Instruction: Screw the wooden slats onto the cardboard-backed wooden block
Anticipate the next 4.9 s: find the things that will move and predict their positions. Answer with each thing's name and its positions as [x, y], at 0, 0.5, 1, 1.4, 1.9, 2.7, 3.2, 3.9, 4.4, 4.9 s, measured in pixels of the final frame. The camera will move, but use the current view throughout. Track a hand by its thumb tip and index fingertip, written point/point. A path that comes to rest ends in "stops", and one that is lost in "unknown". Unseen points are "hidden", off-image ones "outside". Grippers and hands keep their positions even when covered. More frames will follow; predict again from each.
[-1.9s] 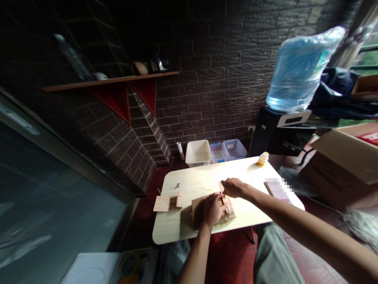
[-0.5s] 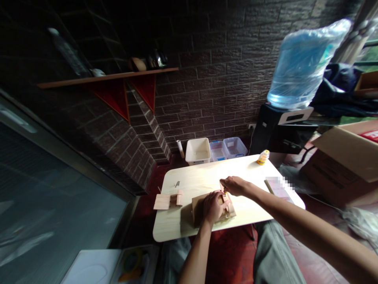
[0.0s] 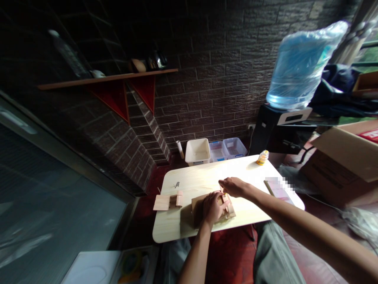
yellow and black screwdriver: [224, 189] [225, 189] [225, 189] [226, 189] [226, 189] [226, 189] [225, 190] [226, 189] [228, 185] [232, 189]
right hand: [224, 190]/[222, 187] [225, 190]/[222, 188] [225, 189]/[223, 187] [226, 192]/[223, 185] [226, 192]/[224, 185] [225, 190]/[225, 185] [225, 192]/[225, 186] [223, 191]/[227, 187] [230, 188]/[231, 186] [234, 192]/[235, 190]

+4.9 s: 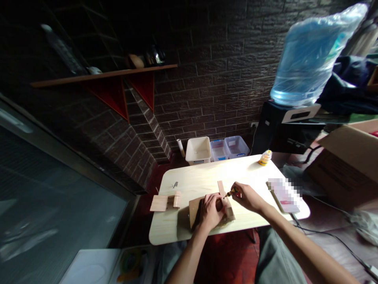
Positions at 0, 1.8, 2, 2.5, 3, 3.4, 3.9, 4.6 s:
yellow and black screwdriver: [232, 192] [223, 192] stops
right hand: [233, 196]/[234, 195] [221, 194]/[224, 189] [222, 194]/[220, 189] [223, 193]/[222, 189] [224, 193]/[223, 191] [225, 192]/[224, 194] stops

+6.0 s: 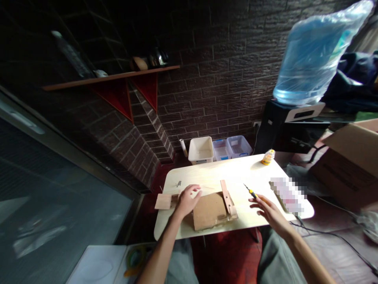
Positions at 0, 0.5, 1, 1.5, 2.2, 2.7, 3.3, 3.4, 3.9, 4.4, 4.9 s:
yellow and black screwdriver: [253, 194] [251, 207] [250, 210] [251, 213] [247, 198] [244, 187] stops
cardboard-covered block: [213, 211] [213, 211] [213, 211] [213, 211] [213, 211] [213, 211] [213, 210] [213, 210] [213, 211] [215, 210] [226, 212]
wooden slat with hooked end: [227, 197] [227, 197] [227, 197] [227, 197] [227, 197] [227, 197] [227, 197] [227, 197] [227, 197] [229, 192] [220, 186]
left hand: [200, 193]/[201, 189] [181, 190]/[179, 191] [183, 190]/[182, 191] [183, 188]/[182, 188] [180, 183]/[177, 180] [176, 180]/[175, 177] [204, 211]/[198, 200] [206, 212]/[198, 201] [206, 213]/[198, 202] [187, 198]/[187, 193] [186, 191]/[185, 188]
right hand: [258, 199]/[252, 196] [254, 208]/[250, 207] [253, 211]/[249, 212] [254, 214]/[250, 215] [246, 198]/[246, 200] [242, 190]/[245, 187] [244, 200]/[244, 195] [233, 210]/[233, 196] [228, 214]/[228, 198] [232, 206]/[232, 194] [231, 188]/[230, 182]

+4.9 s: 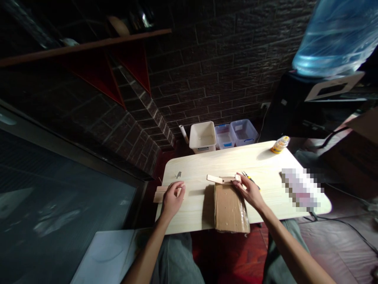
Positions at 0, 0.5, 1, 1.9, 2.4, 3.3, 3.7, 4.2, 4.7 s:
cardboard-covered block: [230, 207] [231, 208] [231, 209] [233, 217] [233, 218] [233, 216] [231, 211] [230, 209] [233, 213]
wooden slat with hooked end: [223, 180] [222, 180] [221, 182] [222, 188] stops
left hand: [184, 188]/[184, 184] [222, 190]/[218, 182] [220, 191]/[215, 181] [221, 199]/[216, 189] [221, 199]/[216, 189] [220, 197]/[216, 187] [219, 195]/[214, 185] [218, 197]/[214, 186] [185, 189]/[184, 183]
right hand: [237, 184]/[236, 175] [245, 200]/[242, 187] [237, 187]/[236, 176] [238, 192]/[235, 185] [238, 193]/[235, 185] [238, 191]/[236, 182] [237, 188]/[235, 181] [237, 189]/[235, 180] [243, 194]/[245, 183]

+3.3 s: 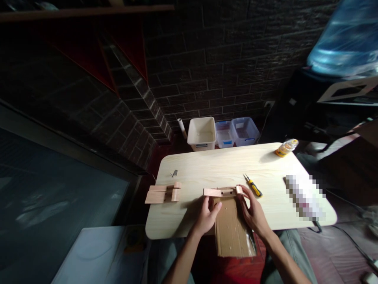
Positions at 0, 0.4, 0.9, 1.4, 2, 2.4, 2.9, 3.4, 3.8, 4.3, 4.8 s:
cardboard-covered block: [233, 226] [232, 220] [230, 219] [233, 221] stops
wooden slat with hooked end: [165, 188] [165, 188] [165, 188] [165, 188] [162, 188] [163, 180] [212, 232] [234, 219] [225, 206] stops
left hand: [220, 203]/[216, 191] [218, 201]/[213, 188] [217, 202]/[213, 189] [181, 193]/[180, 186] [178, 186]/[177, 185] [170, 182]/[169, 179] [246, 263]/[254, 260] [223, 237]/[213, 214] [219, 210]/[216, 203] stops
right hand: [241, 198]/[239, 187] [239, 194]/[237, 185] [238, 195]/[237, 185] [247, 202]/[248, 189] [258, 232]/[255, 217] [260, 236]/[256, 222] [245, 262]/[241, 235] [250, 214]/[247, 211] [243, 209]/[242, 198] stops

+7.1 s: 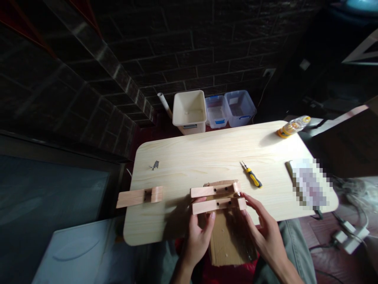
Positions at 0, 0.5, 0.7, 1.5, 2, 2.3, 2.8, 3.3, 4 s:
small dark screw: hidden hidden hidden hidden hidden hidden [144, 169] [250, 253] [260, 217]
left hand: [211, 215]/[203, 199] [211, 215]/[204, 199] [211, 215]/[204, 198] [147, 230]/[146, 214] [145, 172]/[144, 167] [150, 169]/[151, 166] [150, 169]/[150, 164] [254, 262]/[251, 259] [232, 224]/[239, 217]
right hand: [246, 214]/[243, 197] [246, 214]/[243, 196] [248, 218]/[245, 198] [266, 257]/[259, 229] [274, 264]/[270, 260] [272, 239]/[269, 238] [274, 250]/[266, 245] [259, 265]/[249, 251] [269, 227]/[267, 220]

